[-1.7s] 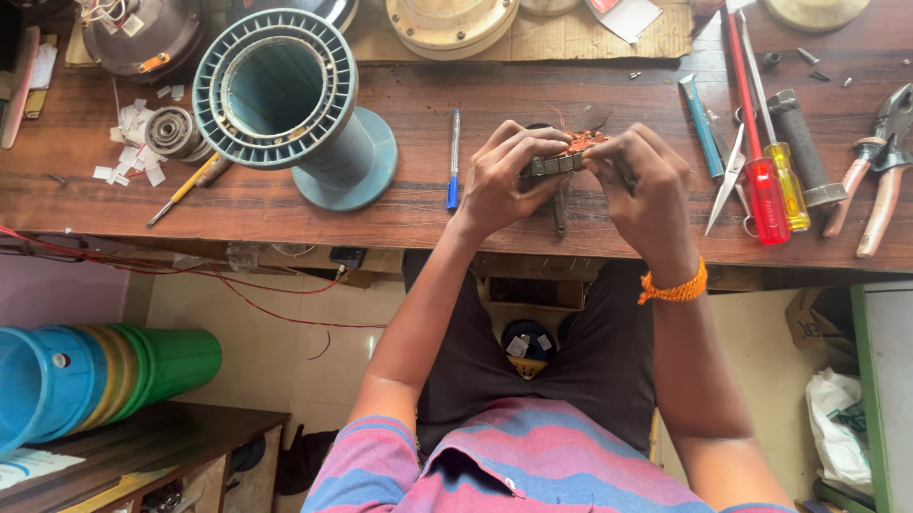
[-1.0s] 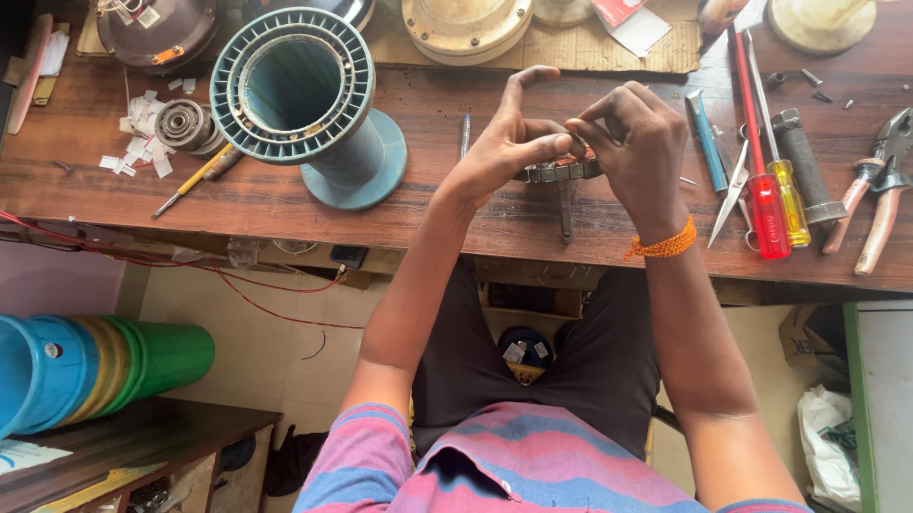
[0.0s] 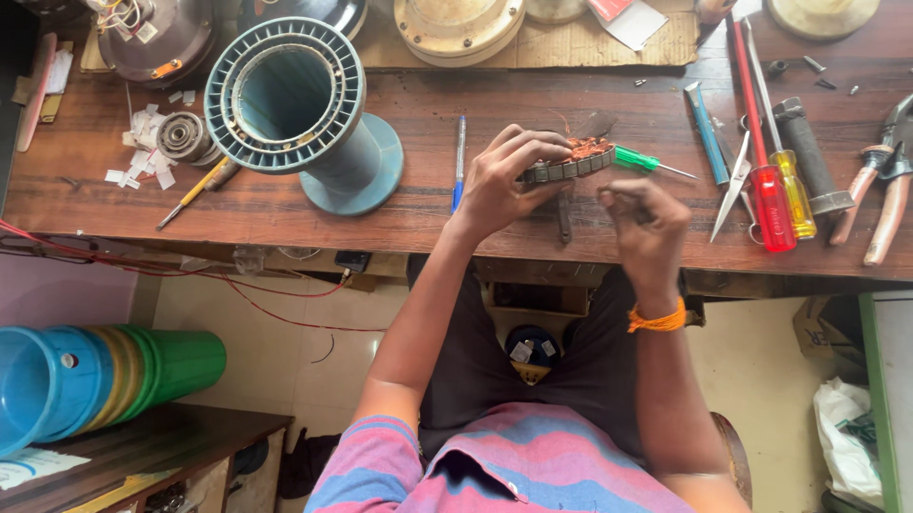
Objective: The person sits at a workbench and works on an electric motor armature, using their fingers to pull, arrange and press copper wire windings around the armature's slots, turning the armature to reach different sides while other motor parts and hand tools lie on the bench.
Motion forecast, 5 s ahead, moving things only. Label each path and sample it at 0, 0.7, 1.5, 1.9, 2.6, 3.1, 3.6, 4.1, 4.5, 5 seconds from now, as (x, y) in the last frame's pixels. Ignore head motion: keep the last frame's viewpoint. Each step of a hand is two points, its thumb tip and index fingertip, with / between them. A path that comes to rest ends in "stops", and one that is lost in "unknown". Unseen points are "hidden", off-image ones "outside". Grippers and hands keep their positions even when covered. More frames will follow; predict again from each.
left hand: (571, 185)/(568, 153) (574, 173)/(547, 110) (546, 162)/(556, 97) (571, 193)/(578, 137) (571, 185)/(565, 151) (573, 156)/(552, 78) (548, 161)/(545, 81) (547, 166)/(557, 131) (577, 186)/(572, 145) (570, 184)/(563, 149)
right hand: (604, 191)/(607, 189) (570, 131)/(582, 128) (558, 194)/(566, 200) (578, 209)/(577, 208) (575, 138)/(578, 135) (561, 133)/(595, 129) (557, 186)/(571, 174) (553, 213)/(558, 219) (608, 196)/(610, 195) (590, 147)/(602, 147)

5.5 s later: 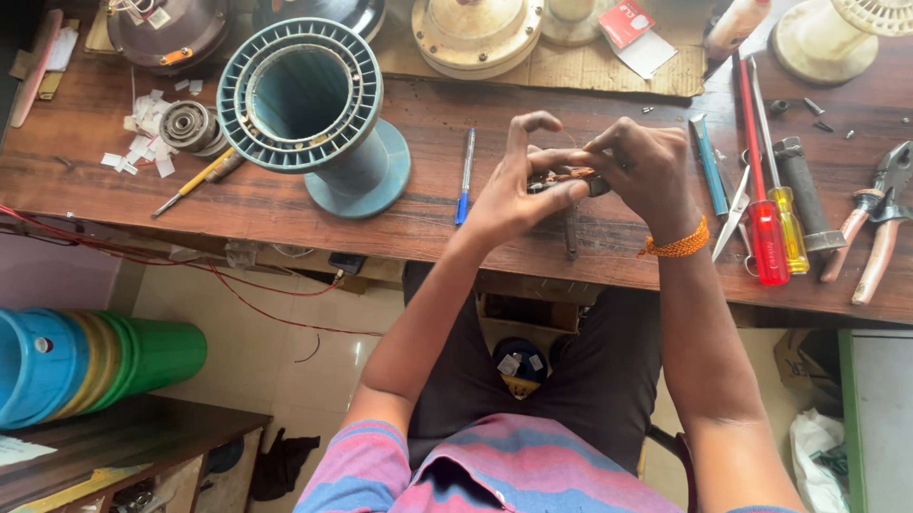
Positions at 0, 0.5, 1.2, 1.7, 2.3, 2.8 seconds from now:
left hand: (582, 189)/(554, 124) (566, 177)/(565, 107) (577, 209)/(578, 119) (570, 209)/(574, 174) (564, 192)/(531, 144) (562, 177)/(561, 115)
right hand: (575, 149)/(598, 147) (561, 204)/(572, 202) (572, 230)/(573, 231) (609, 195)/(617, 198) (566, 158)/(584, 156) (578, 163)/(603, 162)

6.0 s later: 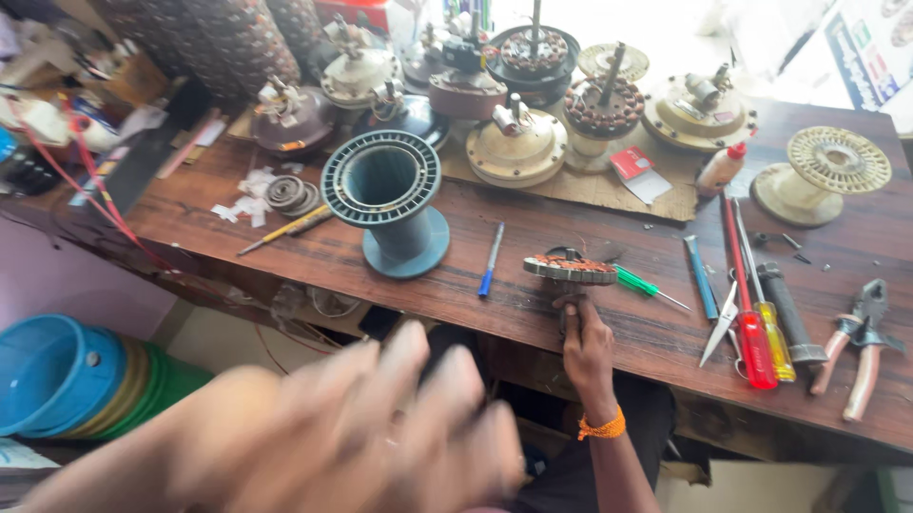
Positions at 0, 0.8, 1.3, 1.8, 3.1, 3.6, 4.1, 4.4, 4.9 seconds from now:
copper-wound motor armature with shaft: (571, 269) (570, 270) (570, 268) (569, 274) (570, 280) (568, 280) (568, 282) stops
left hand: (442, 430)/(489, 419) (524, 288)/(551, 214) (547, 297)/(595, 229) (549, 304)/(595, 259) (572, 298)/(587, 266) (550, 294)/(559, 267) (557, 295)/(563, 267) (563, 300)/(570, 273) (574, 300)/(571, 272)
right hand: (570, 305)/(561, 302) (570, 306)/(562, 303) (570, 304)/(563, 301) (568, 303)/(564, 295) (554, 313)/(552, 310) (553, 315)/(548, 312) (580, 315)/(570, 318) (609, 325)/(606, 325) (594, 278)/(597, 274)

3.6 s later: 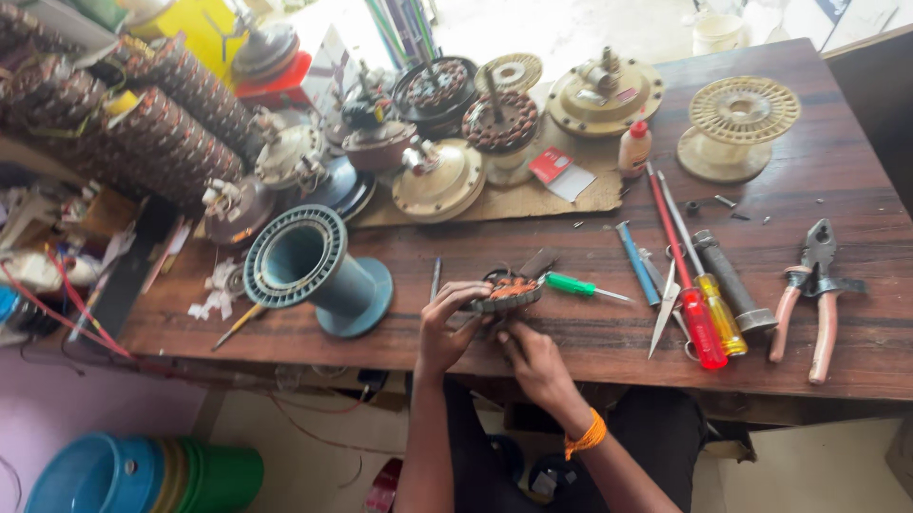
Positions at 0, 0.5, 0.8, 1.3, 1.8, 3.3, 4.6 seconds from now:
left hand: (487, 317)/(485, 290) (493, 317)/(487, 290) (499, 320)/(493, 295) (509, 318)/(495, 294) (504, 291)/(475, 232) (517, 317)/(503, 293) (491, 301)/(495, 229)
right hand: (502, 334)/(501, 331) (525, 329)/(520, 333) (547, 334)/(546, 335) (513, 295)/(516, 290) (496, 269)/(523, 265) (533, 300)/(535, 297) (506, 330)/(514, 333)

